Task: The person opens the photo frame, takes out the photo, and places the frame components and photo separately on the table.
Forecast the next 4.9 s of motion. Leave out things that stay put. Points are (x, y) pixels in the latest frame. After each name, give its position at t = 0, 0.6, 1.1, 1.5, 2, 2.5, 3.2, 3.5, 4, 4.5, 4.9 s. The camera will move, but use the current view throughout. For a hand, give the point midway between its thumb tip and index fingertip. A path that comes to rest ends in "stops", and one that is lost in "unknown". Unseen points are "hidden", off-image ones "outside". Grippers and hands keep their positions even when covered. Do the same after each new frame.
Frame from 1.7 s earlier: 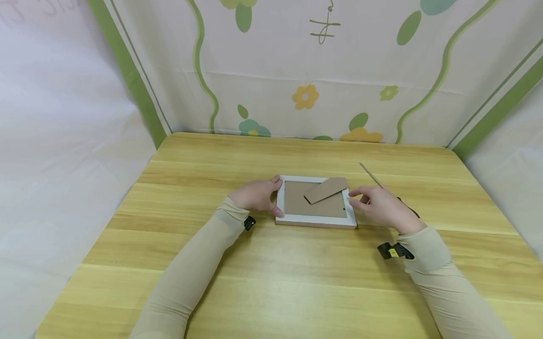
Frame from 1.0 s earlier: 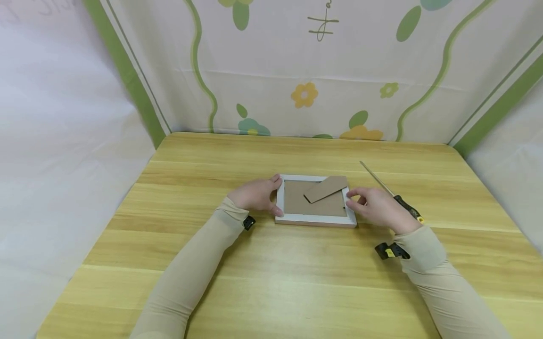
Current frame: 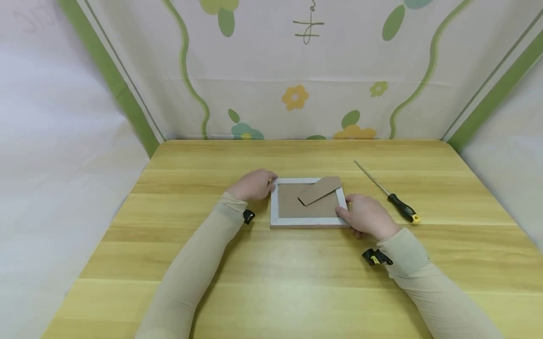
black and yellow screwdriver: (389, 194) (389, 194) (389, 194) (389, 194) (389, 194) (389, 194) (389, 194) (389, 194) (372, 195) (336, 209) (324, 249)
left hand: (277, 181) (273, 191) (275, 206) (298, 214) (292, 228) (289, 233) (282, 190) (286, 188) (287, 183) (286, 189) (288, 191)
right hand: (341, 210) (347, 208) (348, 189) (337, 173) (321, 173) (317, 175) (329, 174) (372, 178) (395, 200) (383, 199) (341, 239)

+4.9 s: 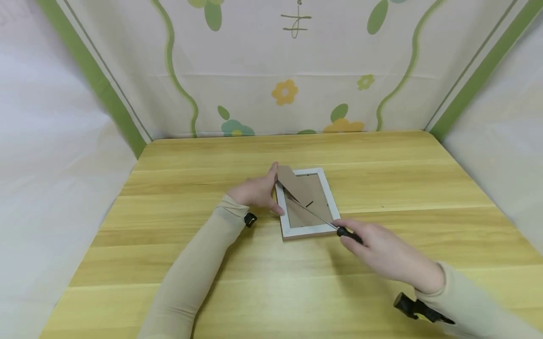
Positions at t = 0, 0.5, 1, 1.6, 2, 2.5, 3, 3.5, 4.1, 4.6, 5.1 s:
black and yellow screwdriver: (334, 227) (320, 220) (316, 214) (312, 210) (309, 212) (307, 208) (304, 208) (307, 210) (303, 203) (298, 201) (298, 201)
right hand: (337, 229) (322, 224) (315, 220) (311, 214) (310, 216) (312, 223) (313, 228) (312, 218) (319, 225) (315, 231) (312, 231)

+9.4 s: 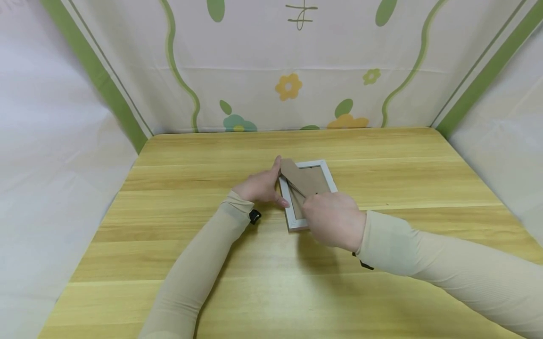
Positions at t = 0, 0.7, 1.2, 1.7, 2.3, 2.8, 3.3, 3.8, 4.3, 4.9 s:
black and yellow screwdriver: (305, 198) (305, 198) (306, 198) (307, 198) (307, 200) (307, 200) (307, 199) (309, 199) (311, 199) (319, 187)
right hand: (318, 227) (317, 226) (319, 225) (319, 225) (320, 224) (319, 225) (319, 225) (321, 227) (326, 228) (344, 210)

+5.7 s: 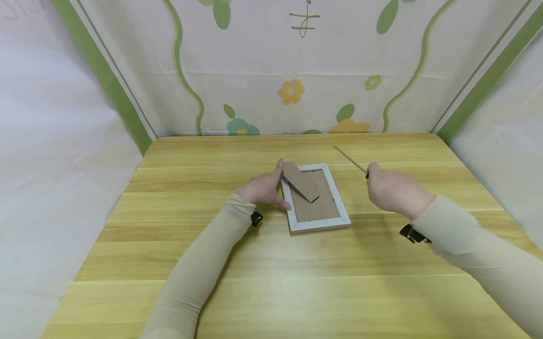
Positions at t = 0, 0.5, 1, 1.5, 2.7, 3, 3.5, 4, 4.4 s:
pink photo frame with white back: (315, 198) (315, 198) (315, 198) (315, 198) (315, 198) (318, 198) (311, 200) (308, 195) (302, 184)
black and yellow screwdriver: (366, 172) (370, 174) (364, 173) (380, 171) stops
brown backing board with stand: (314, 195) (314, 195) (314, 195) (314, 195) (314, 195) (318, 196) (311, 197) (307, 192) (303, 184)
left hand: (287, 182) (287, 182) (288, 182) (288, 182) (289, 182) (290, 181) (285, 187) (287, 193) (274, 165)
right hand: (374, 184) (377, 182) (370, 181) (357, 180) (345, 212) (339, 216) (336, 209) (337, 203) (341, 188)

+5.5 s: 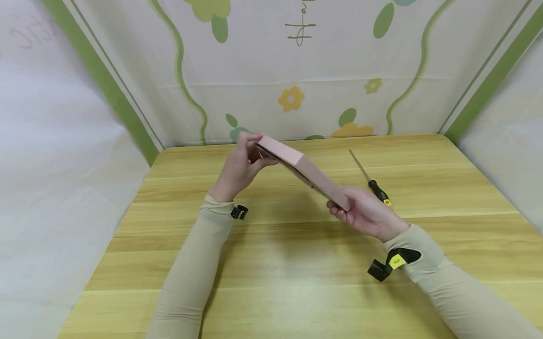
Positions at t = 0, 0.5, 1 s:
right hand: (331, 190) (345, 171) unknown

